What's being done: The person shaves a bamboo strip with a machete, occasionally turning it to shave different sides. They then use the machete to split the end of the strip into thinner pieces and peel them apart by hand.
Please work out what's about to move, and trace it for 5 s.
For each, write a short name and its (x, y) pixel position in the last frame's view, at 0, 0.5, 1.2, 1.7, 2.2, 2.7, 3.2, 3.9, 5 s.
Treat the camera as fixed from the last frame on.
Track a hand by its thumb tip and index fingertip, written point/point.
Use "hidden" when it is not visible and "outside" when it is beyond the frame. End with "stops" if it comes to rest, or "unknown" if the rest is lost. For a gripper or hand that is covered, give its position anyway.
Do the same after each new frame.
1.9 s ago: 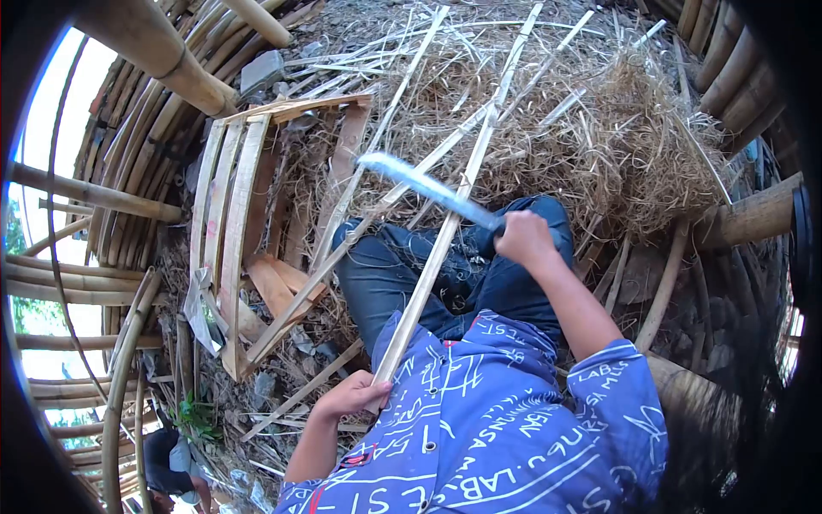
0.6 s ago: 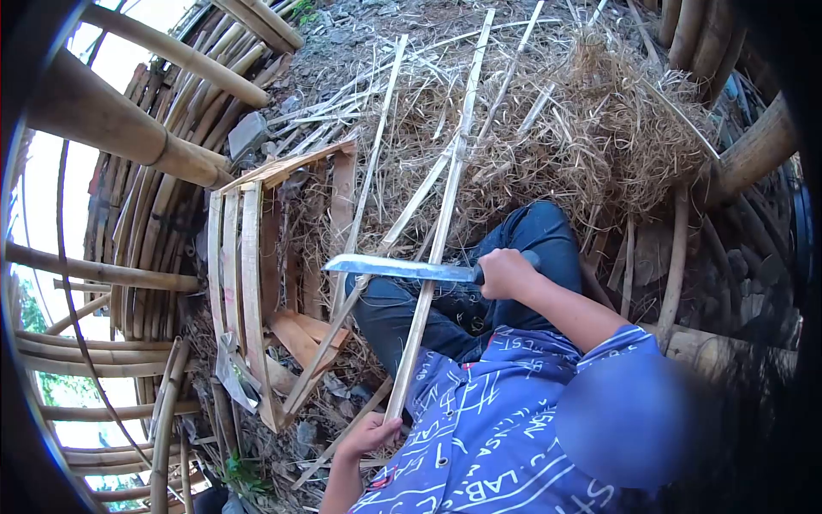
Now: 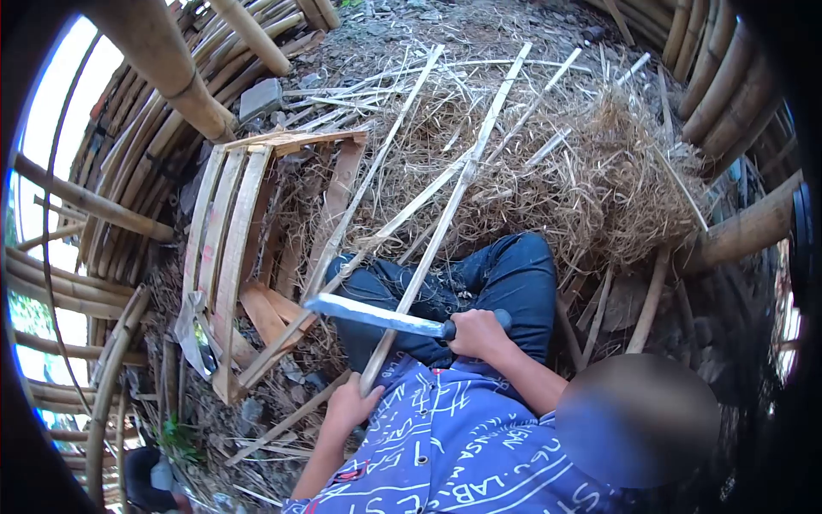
machete with dark handle: (401, 323) (411, 268) (395, 272) (384, 266) (367, 322) (401, 309) (391, 262) (379, 265) (449, 180)
long bamboo strip: (446, 221) (415, 256) (354, 301) (331, 315) (338, 320) (342, 317) (347, 304) (380, 289) (402, 262)
left hand: (382, 386)/(360, 381) (374, 384)/(347, 376) (319, 414)/(310, 406) (293, 410)/(280, 405) (305, 416)/(292, 404) (307, 413)/(297, 401) (308, 409)/(299, 405) (329, 403)/(319, 395) (327, 413)/(316, 410)
right hand: (454, 338)/(460, 328) (463, 322)/(472, 320) (437, 343)/(452, 342) (415, 361)/(431, 358) (437, 348)/(445, 341) (471, 332)/(478, 322) (443, 342)/(460, 338) (451, 330)/(460, 327) (493, 248)/(503, 248)

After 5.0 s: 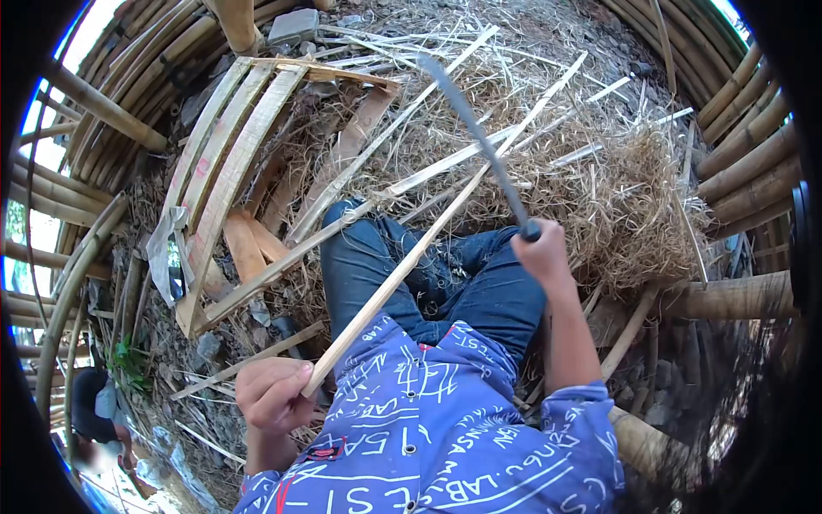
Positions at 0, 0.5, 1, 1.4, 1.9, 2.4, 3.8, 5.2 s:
machete with dark handle: (489, 154) (496, 141) (501, 113) (439, 120) (436, 133) (408, 164) (481, 117) (458, 127)
long bamboo strip: (443, 221) (441, 189) (433, 156) (420, 148) (391, 165) (410, 198) (360, 180) (350, 169)
left hand: (319, 374)/(308, 369) (298, 359)/(283, 358) (274, 336)/(256, 333) (253, 314)/(239, 316) (210, 334)/(210, 338) (214, 418)/(204, 406) (117, 467)/(114, 440) (107, 445)/(94, 434)
right hand: (515, 234)/(523, 237) (521, 212)/(526, 208) (530, 174)/(533, 176) (509, 174)/(509, 174) (511, 180)/(513, 176) (485, 235)/(490, 226) (502, 222)/(508, 223) (475, 214)/(482, 217)

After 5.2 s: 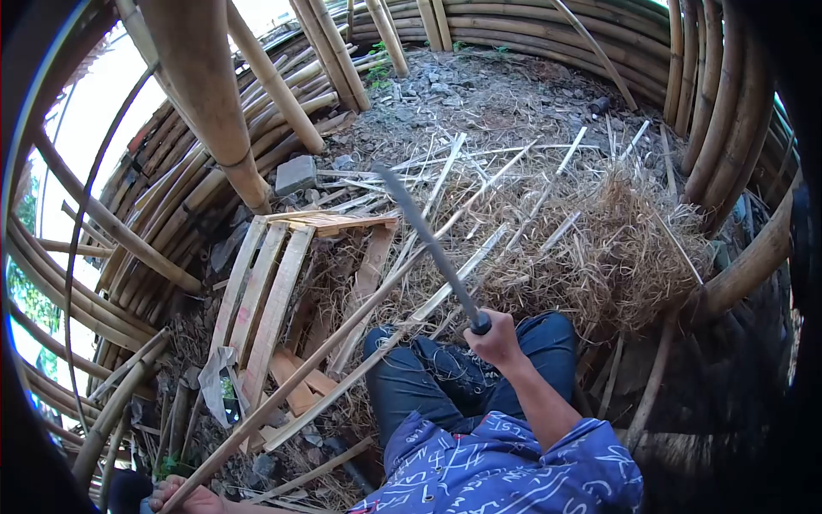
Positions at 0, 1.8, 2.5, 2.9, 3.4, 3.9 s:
machete with dark handle: (439, 257) (460, 247) (485, 213) (495, 219) (508, 228) (424, 234)
long bamboo strip: (366, 308) (361, 293) (367, 289) (369, 303) (372, 286) (360, 279)
left hand: outside/(155, 506) (154, 509)/(153, 502) (163, 502)/(164, 493) (149, 513)/(144, 503) (130, 501)/(124, 485) (135, 494)/(135, 475)
right hand: (470, 323)/(477, 323) (468, 324)/(476, 330) (503, 264)/(509, 265) (497, 282)/(505, 286) (512, 288)/(511, 286) (455, 306)/(460, 303)

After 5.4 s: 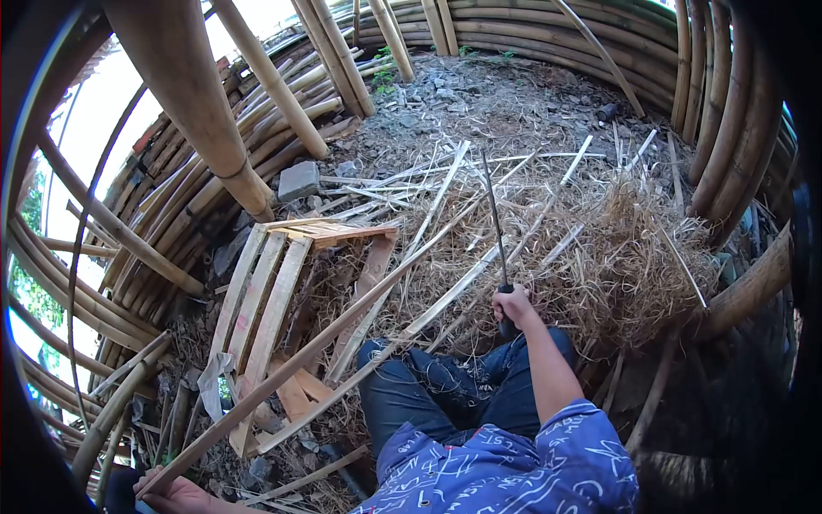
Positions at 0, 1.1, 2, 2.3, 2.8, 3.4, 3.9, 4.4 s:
machete with dark handle: (500, 242) (510, 227) (411, 276) (516, 222) (526, 230) (476, 251) (513, 227) (509, 236)
long bamboo strip: (356, 308) (359, 306) (355, 294) (365, 291) (360, 298) (330, 292) (338, 316) (327, 299)
left hand: (142, 493)/(147, 484) (140, 488)/(148, 475) (132, 486)/(142, 476) (139, 482)/(150, 472) (133, 478)/(141, 467) unknown
right hand: (491, 294)/(496, 296) (510, 268)/(515, 275) (473, 297)/(478, 295) (518, 260)/(522, 265) (523, 268)/(527, 271) (509, 308)/(513, 306) (526, 272)/(533, 272) (514, 280)/(520, 282)

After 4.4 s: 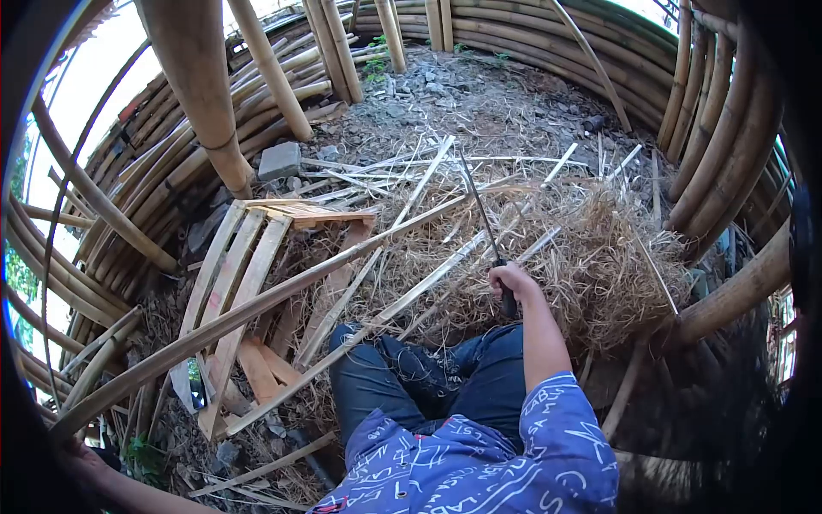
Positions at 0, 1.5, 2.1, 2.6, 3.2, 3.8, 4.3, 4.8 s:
machete with dark handle: (488, 231) (492, 225) (424, 230) (489, 220) (494, 234) (459, 261) (404, 317) (296, 394)
long bamboo strip: (302, 280) (302, 277) (299, 268) (293, 271) (307, 265) (307, 263) (292, 292) (312, 357)
right hand: (490, 274)/(495, 277) (493, 268)/(497, 270) (455, 282)/(459, 281) (499, 255)/(504, 258) (488, 268)/(491, 269) (465, 312)/(467, 312) (440, 378)/(444, 375) (367, 421)/(375, 414)

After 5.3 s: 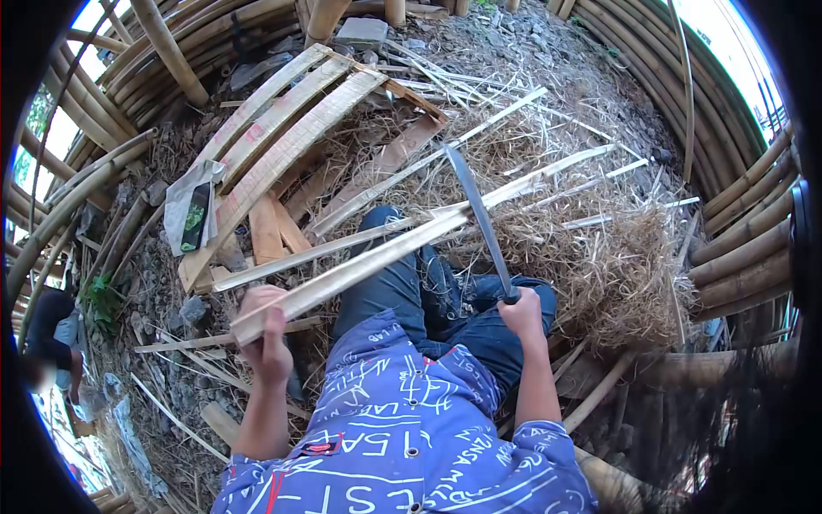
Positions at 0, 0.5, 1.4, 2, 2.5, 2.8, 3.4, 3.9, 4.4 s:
machete with dark handle: (487, 231) (374, 270) (560, 249) (389, 240) (464, 221) (347, 268) (434, 239) (357, 260) (466, 220)
long bamboo strip: (421, 235) (444, 240) (445, 216) (453, 225) (455, 225) (455, 231) (444, 239) (449, 243) (448, 229)
left hand: (269, 302)/(280, 301) (302, 322)/(304, 336) (236, 302)/(247, 298) (292, 285)/(294, 312) (300, 288)/(305, 313) (309, 294)/(313, 318) (303, 302)/(309, 305) (307, 310)/(315, 323) (267, 300)/(280, 316)
right hand: (499, 299)/(504, 301) (436, 315)/(444, 311) (542, 299)/(544, 306) (427, 308)/(439, 303) (474, 285)/(478, 286) (422, 312)/(430, 309) (472, 297)/(480, 294) (425, 316)/(433, 311) (497, 282)/(503, 282)

